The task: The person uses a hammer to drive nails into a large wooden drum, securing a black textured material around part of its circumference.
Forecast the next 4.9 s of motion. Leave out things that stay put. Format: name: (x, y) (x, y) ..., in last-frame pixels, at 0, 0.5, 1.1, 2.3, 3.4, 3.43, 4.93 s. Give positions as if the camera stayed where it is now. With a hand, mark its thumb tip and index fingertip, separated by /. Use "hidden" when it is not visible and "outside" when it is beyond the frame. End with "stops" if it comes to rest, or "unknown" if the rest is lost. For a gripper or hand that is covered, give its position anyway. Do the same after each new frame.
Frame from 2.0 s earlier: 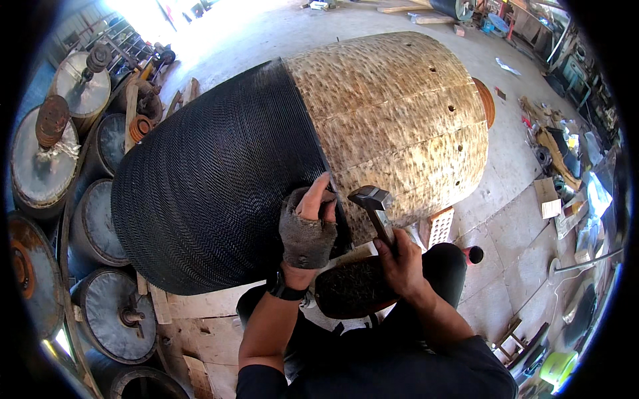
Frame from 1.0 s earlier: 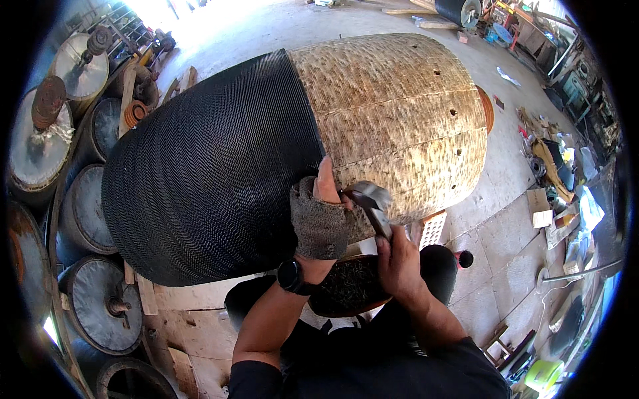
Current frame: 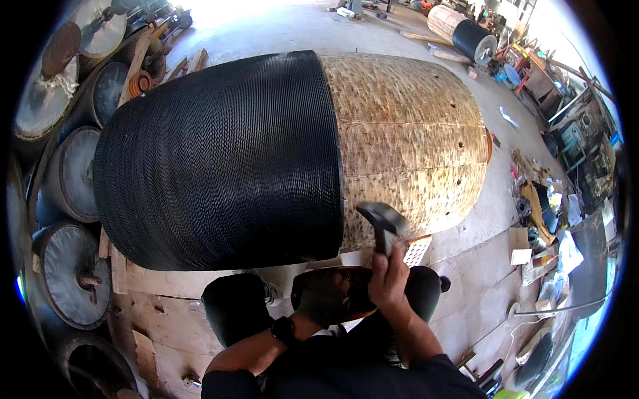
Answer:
steel-headed hammer: (383, 228) (369, 223) (421, 261) (370, 234) (371, 242) (375, 246) (371, 235)
large wooden drum half wrapped in black material: (294, 159) (294, 159) (292, 159) (295, 171) stops
left hand: (346, 294)/(346, 279) (351, 293)/(352, 279) (294, 181)/(301, 163) (278, 162)/(289, 142) (342, 230)/(337, 194) (343, 230)/(336, 193) (319, 246)/(327, 233)
right hand: (379, 255)/(383, 247) (369, 250)/(375, 245) (391, 266)/(389, 259) (368, 261)/(378, 260) (372, 272)/(382, 266) (372, 272)/(382, 267) (376, 267)/(380, 268)

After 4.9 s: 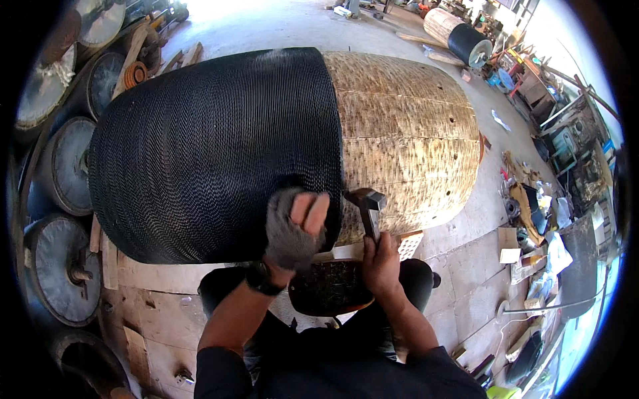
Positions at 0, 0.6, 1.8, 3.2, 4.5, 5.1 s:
steel-headed hammer: (368, 212) (405, 245) (370, 239) (366, 237) (419, 275) (389, 251)
large wooden drum half wrapped in black material: (288, 155) (291, 157) (296, 167) stops
left hand: (317, 215)/(327, 200) (296, 166)/(312, 148) (332, 230)/(337, 212) (345, 264)/(340, 237) (313, 217)/(320, 205) (302, 193)/(315, 181)
right hand: (373, 245)/(377, 247) (378, 254)/(382, 251) (369, 267)/(378, 269) (374, 270)/(383, 267) (383, 276)/(385, 271) (383, 277)/(385, 277)

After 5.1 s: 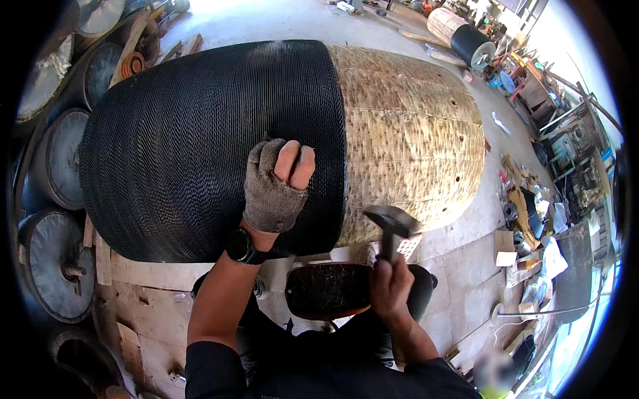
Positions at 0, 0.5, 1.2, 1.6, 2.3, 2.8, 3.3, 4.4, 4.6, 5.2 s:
steel-headed hammer: (389, 233) (431, 276) (393, 237) (367, 227) (365, 236) (377, 245) (374, 241) (388, 254) (368, 235) (369, 242)
large wooden drum half wrapped in black material: (286, 151) (285, 152) (286, 151) (288, 159) (292, 163) (292, 163) (292, 163) (292, 163) (288, 163) (303, 180)
left hand: (296, 165)/(311, 149) (294, 162)/(308, 143) (295, 160)/(305, 139) (287, 151)/(299, 130) (337, 230)/(347, 206) (344, 224)/(340, 189) (349, 301)/(350, 287) (316, 232)/(325, 219) (299, 202)/(315, 184) (294, 193)/(307, 179)
right hand: (383, 261)/(385, 261) (382, 262)/(386, 259) (373, 257)/(378, 251) (368, 253)/(377, 248) (362, 266)/(374, 262) (369, 266)/(380, 260) (372, 269)/(378, 266) (380, 272)/(382, 267) (374, 264)/(377, 257) (371, 268)/(380, 265)

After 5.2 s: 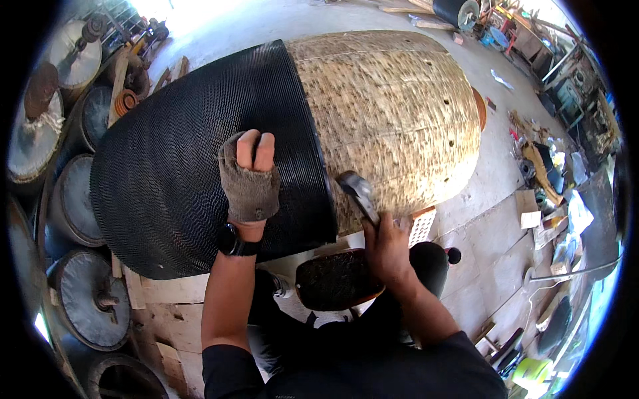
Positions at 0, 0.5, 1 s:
steel-headed hammer: (362, 198) (369, 215) (366, 221)
large wooden drum half wrapped in black material: (288, 150) (302, 159) (302, 159)
left hand: (265, 153)/(270, 133) (330, 219)/(332, 200) (339, 221)/(330, 188)
right hand: (370, 227)/(379, 223) (373, 243)/(383, 244) (371, 250)/(378, 248)

